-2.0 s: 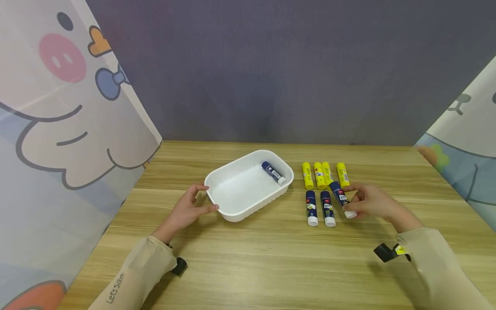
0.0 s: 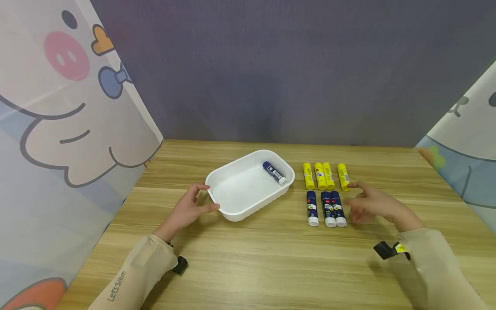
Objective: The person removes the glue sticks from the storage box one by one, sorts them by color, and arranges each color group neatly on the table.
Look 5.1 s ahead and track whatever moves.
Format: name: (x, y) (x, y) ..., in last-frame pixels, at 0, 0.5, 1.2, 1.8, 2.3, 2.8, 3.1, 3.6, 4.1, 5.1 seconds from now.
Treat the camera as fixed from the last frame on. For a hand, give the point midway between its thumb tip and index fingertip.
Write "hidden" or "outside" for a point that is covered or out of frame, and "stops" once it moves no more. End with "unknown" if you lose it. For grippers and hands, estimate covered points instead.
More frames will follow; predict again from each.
dark blue glue stick: (274, 173) (274, 173) (274, 173) (274, 173) (274, 173) (269, 175) (264, 177) (262, 178) (262, 175) (272, 164)
right hand: (350, 196) (336, 181) (307, 163) (286, 156) (265, 159) (260, 165) (263, 173) (261, 180) (262, 176) (272, 166)

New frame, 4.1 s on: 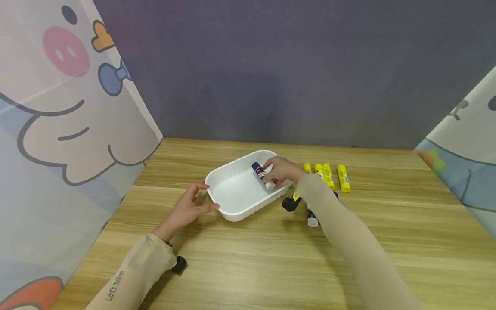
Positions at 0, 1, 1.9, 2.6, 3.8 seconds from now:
dark blue glue stick: (262, 175) (272, 164) (301, 164) (325, 169) (351, 192)
right hand: (262, 176) (273, 166) (303, 164) (328, 168) (357, 194)

